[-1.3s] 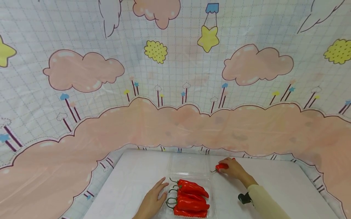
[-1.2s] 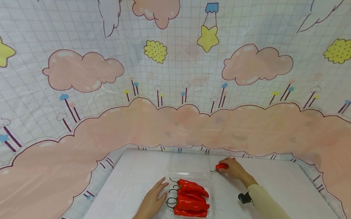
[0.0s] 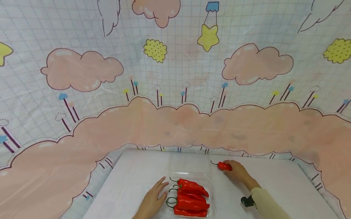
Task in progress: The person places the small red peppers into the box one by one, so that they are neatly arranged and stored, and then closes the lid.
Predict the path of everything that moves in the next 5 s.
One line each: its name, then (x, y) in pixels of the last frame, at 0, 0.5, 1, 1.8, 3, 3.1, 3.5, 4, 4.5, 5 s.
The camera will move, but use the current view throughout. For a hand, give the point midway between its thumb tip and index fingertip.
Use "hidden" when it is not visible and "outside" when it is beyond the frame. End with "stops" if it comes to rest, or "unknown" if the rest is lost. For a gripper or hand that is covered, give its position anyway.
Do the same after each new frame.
small red pepper: (225, 166) (227, 167) (229, 168) (231, 169) (232, 174) (231, 175) (229, 178) (226, 182) (224, 186) (221, 189)
right hand: (220, 167) (222, 168) (224, 169) (226, 171) (226, 175) (225, 176) (222, 179) (219, 182) (216, 186) (213, 189)

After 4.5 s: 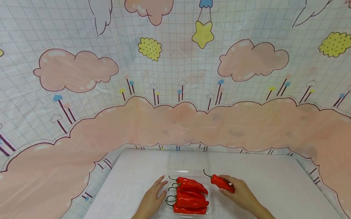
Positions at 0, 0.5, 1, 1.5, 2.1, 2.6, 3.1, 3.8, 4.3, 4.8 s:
small red pepper: (222, 183) (219, 186) (213, 186) (207, 185) (203, 185) (198, 187) (195, 188) (193, 188) (193, 189) (195, 191)
right hand: (214, 184) (211, 187) (205, 187) (199, 185) (195, 185) (192, 186) (189, 188) (187, 188) (188, 190) (191, 189)

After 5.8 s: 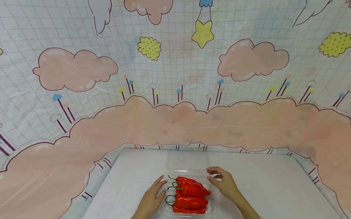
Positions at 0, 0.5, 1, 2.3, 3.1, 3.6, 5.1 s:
left hand: (163, 185) (163, 185) (163, 185) (163, 185) (163, 185) (163, 186) (160, 177)
right hand: (203, 174) (207, 169) (208, 164) (207, 162) (208, 161) (208, 159) (208, 163)

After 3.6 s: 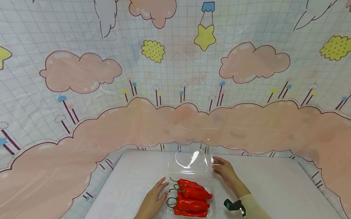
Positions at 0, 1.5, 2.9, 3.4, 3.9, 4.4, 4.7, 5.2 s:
clear plastic box with hinged lid: (190, 183) (191, 182) (190, 186) (190, 189) (191, 193) (192, 187) (193, 182) (193, 180)
left hand: (165, 187) (161, 178) (160, 159) (160, 165) (160, 172) (162, 174) (164, 174) (166, 176)
right hand: (209, 161) (210, 165) (210, 173) (213, 173) (213, 179) (212, 180) (211, 179) (210, 182)

